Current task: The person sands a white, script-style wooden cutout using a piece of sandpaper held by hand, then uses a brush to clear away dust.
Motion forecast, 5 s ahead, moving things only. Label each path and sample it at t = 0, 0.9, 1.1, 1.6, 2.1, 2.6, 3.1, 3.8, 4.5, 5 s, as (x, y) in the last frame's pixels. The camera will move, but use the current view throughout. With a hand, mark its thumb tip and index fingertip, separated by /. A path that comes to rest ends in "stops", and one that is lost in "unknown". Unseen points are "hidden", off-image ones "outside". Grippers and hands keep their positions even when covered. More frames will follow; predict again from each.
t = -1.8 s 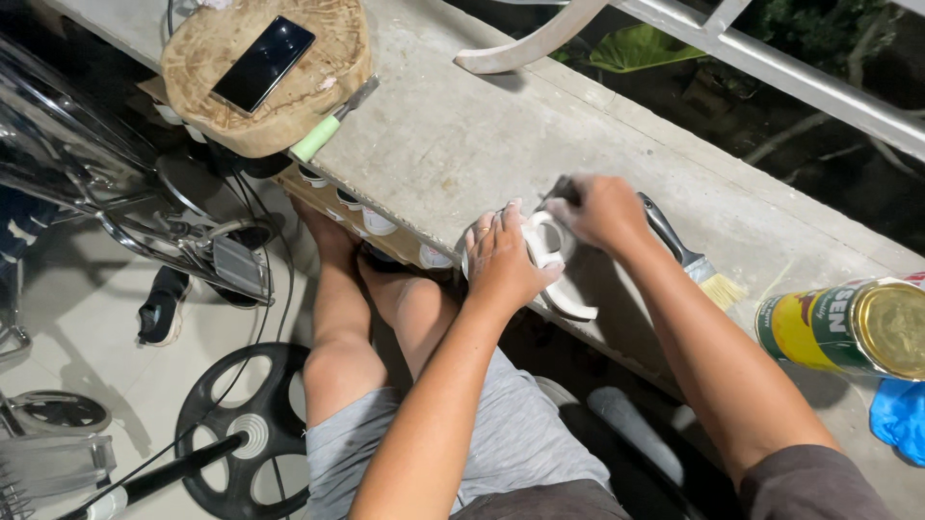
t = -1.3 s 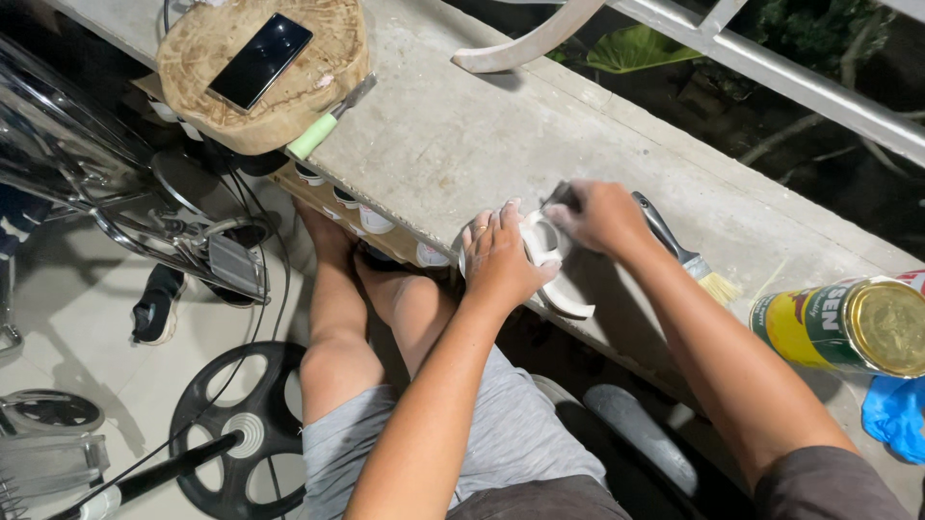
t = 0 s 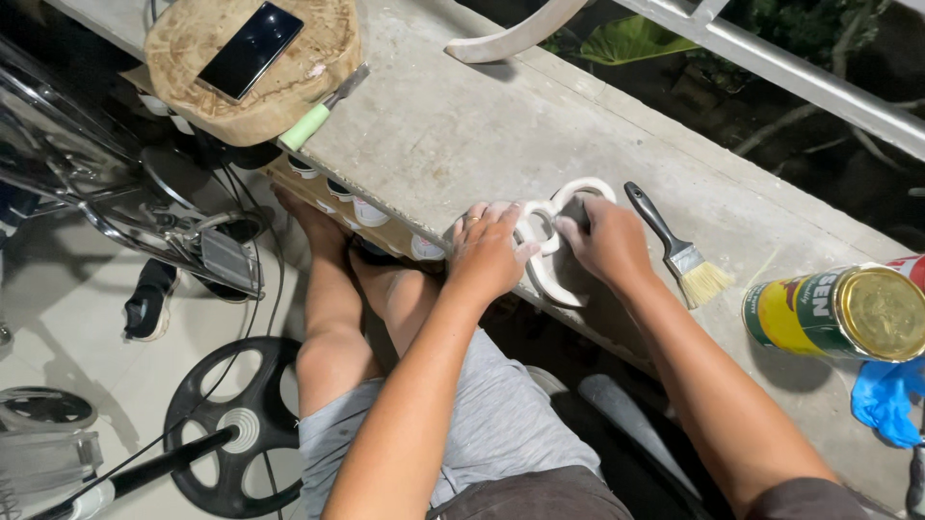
dark gray piece of sandpaper: (575, 215) (561, 235) (558, 234) (575, 205) (572, 192) (603, 164) (597, 170) (626, 175) (616, 215) (628, 204)
left hand: (538, 252)/(512, 203) (528, 248)/(520, 207) (543, 268)/(520, 207) (541, 287)/(517, 208) (539, 290)/(518, 213) (542, 286)/(517, 211) (541, 288)/(518, 212) (542, 288)/(518, 210) (540, 286)/(517, 209) (573, 272)/(530, 201)
right hand: (557, 223)/(580, 226) (552, 243)/(571, 243) (547, 238)/(568, 238) (559, 217)/(579, 220) (560, 205)/(583, 208) (581, 178)/(595, 176) (580, 185)/(594, 184) (608, 189)/(624, 191) (603, 213)/(618, 216) (611, 214)/(626, 220)

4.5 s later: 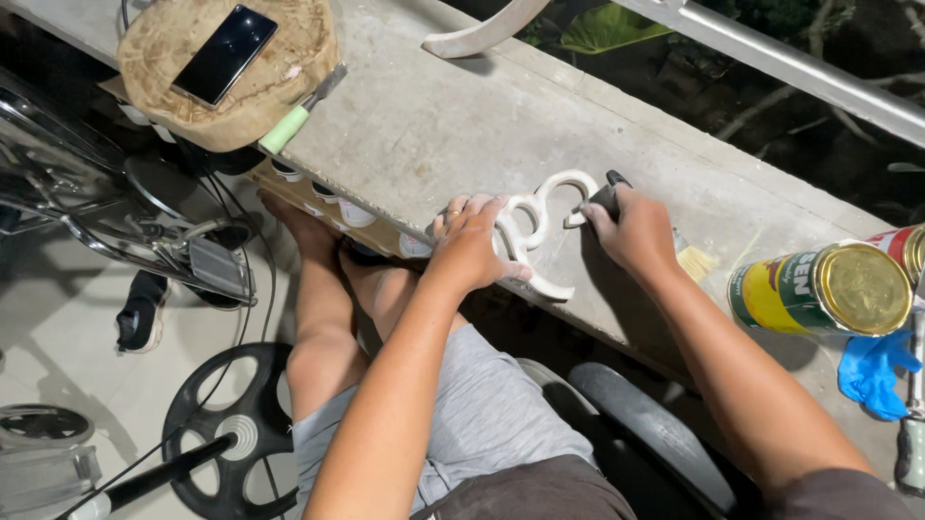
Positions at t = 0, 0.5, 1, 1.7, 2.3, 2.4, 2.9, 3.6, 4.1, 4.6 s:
white script-style wooden cutout: (516, 230) (536, 226) (513, 243) stops
dark gray piece of sandpaper: (603, 201) (615, 189) (589, 216) (606, 206) (590, 223) (602, 210) (596, 216) (577, 225) (591, 216) (591, 218)
left hand: (528, 275)/(502, 200) (561, 260)/(516, 191) (563, 246)/(543, 187) stops
right hand: (590, 200)/(605, 202) (598, 200)/(613, 205) (577, 216)/(592, 220) (586, 217)/(606, 222) (581, 218)/(595, 226) (581, 227)/(597, 232) (577, 231)/(595, 236) (567, 229)/(582, 231) (577, 230)/(594, 232) (569, 233)/(585, 228)

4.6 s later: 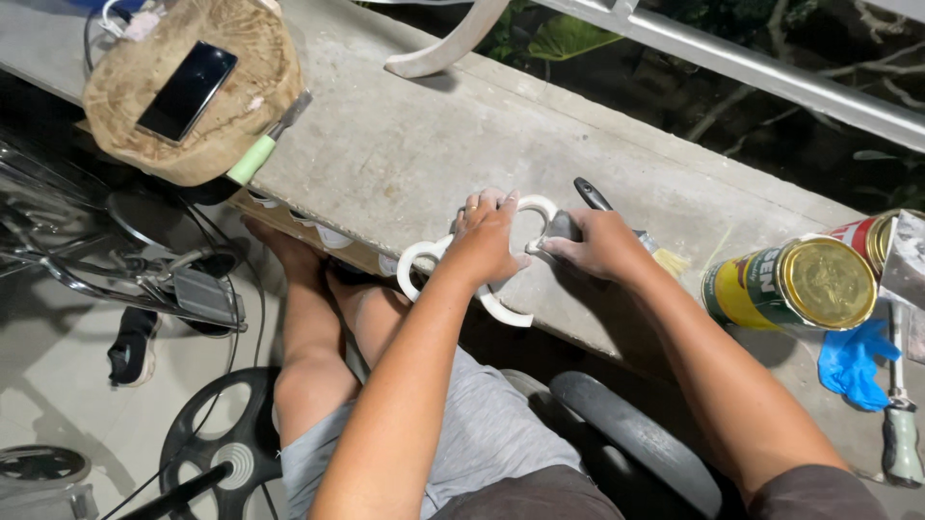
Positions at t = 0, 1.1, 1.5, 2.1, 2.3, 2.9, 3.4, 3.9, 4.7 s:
dark gray piece of sandpaper: (561, 227) (548, 237) (573, 216) (577, 204) (576, 200) (571, 192) (563, 186) (551, 181) (537, 180)
left hand: (531, 262)/(512, 194) (533, 256)/(512, 194) (534, 262)/(513, 199) (534, 261)/(512, 198) (532, 263)/(512, 201) (532, 260)/(512, 198) (533, 260)/(515, 199) (528, 260)/(510, 199) (532, 267)/(491, 175)
right hand: (540, 243)/(556, 237) (537, 232)/(552, 235) (550, 231)/(568, 230) (557, 212)/(581, 220) (554, 215)/(576, 220) (552, 203)/(570, 202) (549, 200)/(567, 196) (540, 204)/(557, 195) (521, 200)/(533, 188)

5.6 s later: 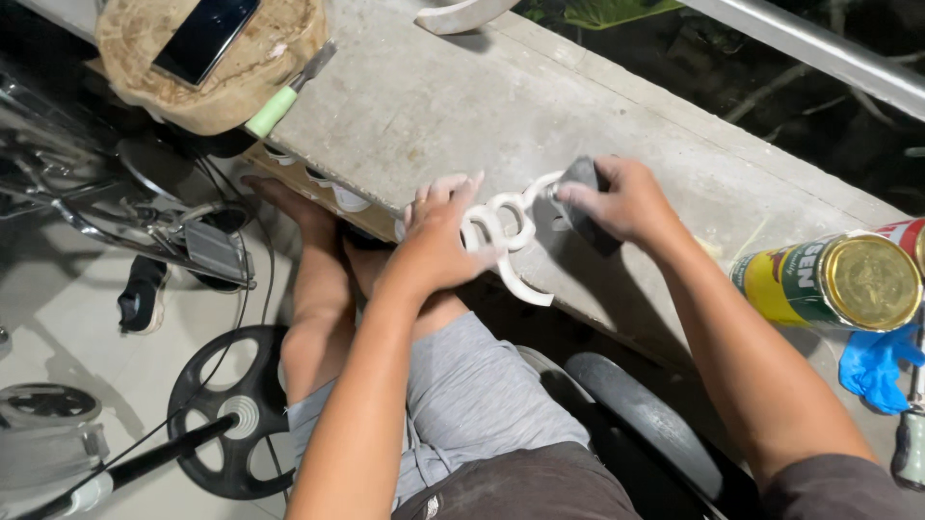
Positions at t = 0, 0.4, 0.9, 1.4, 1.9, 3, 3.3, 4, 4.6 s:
white script-style wooden cutout: (497, 228) (501, 211) stops
dark gray piece of sandpaper: (584, 199) (562, 216) (545, 233) (539, 227) (533, 224) (546, 236) (542, 240) (586, 248) (548, 235)
left hand: (499, 242)/(481, 169) (496, 250)/(474, 186) stops
right hand: (561, 189)/(574, 183) (549, 201)/(564, 205) (520, 246)/(545, 236) (518, 241)/(543, 234) (512, 234)/(539, 228) (526, 248)/(552, 238) (528, 256)/(554, 251) (568, 280)/(598, 264) (525, 264)/(549, 253)

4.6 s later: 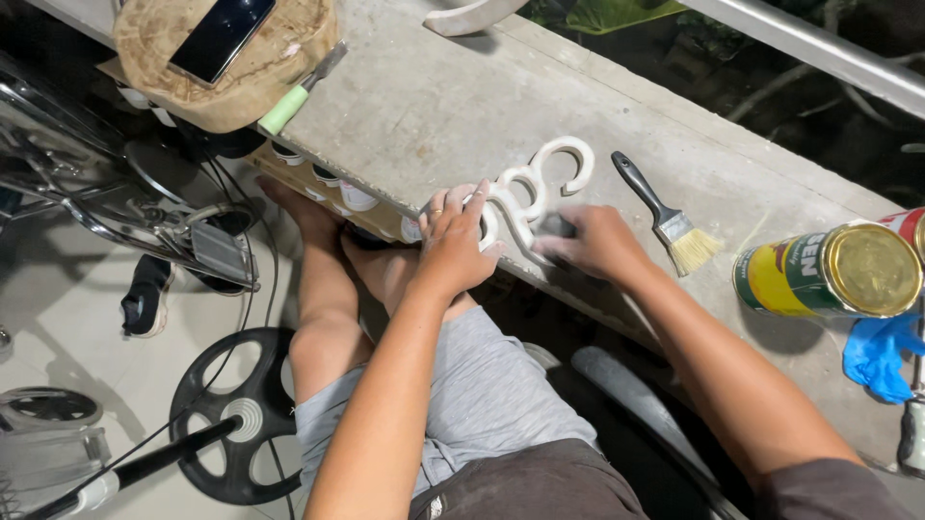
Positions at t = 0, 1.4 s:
white script-style wooden cutout: (507, 202) (487, 169)
dark gray piece of sandpaper: (554, 228) (592, 199)
left hand: (501, 249)/(482, 183) (501, 223)/(440, 164)
right hand: (531, 257)/(555, 246) (609, 160)/(630, 151)

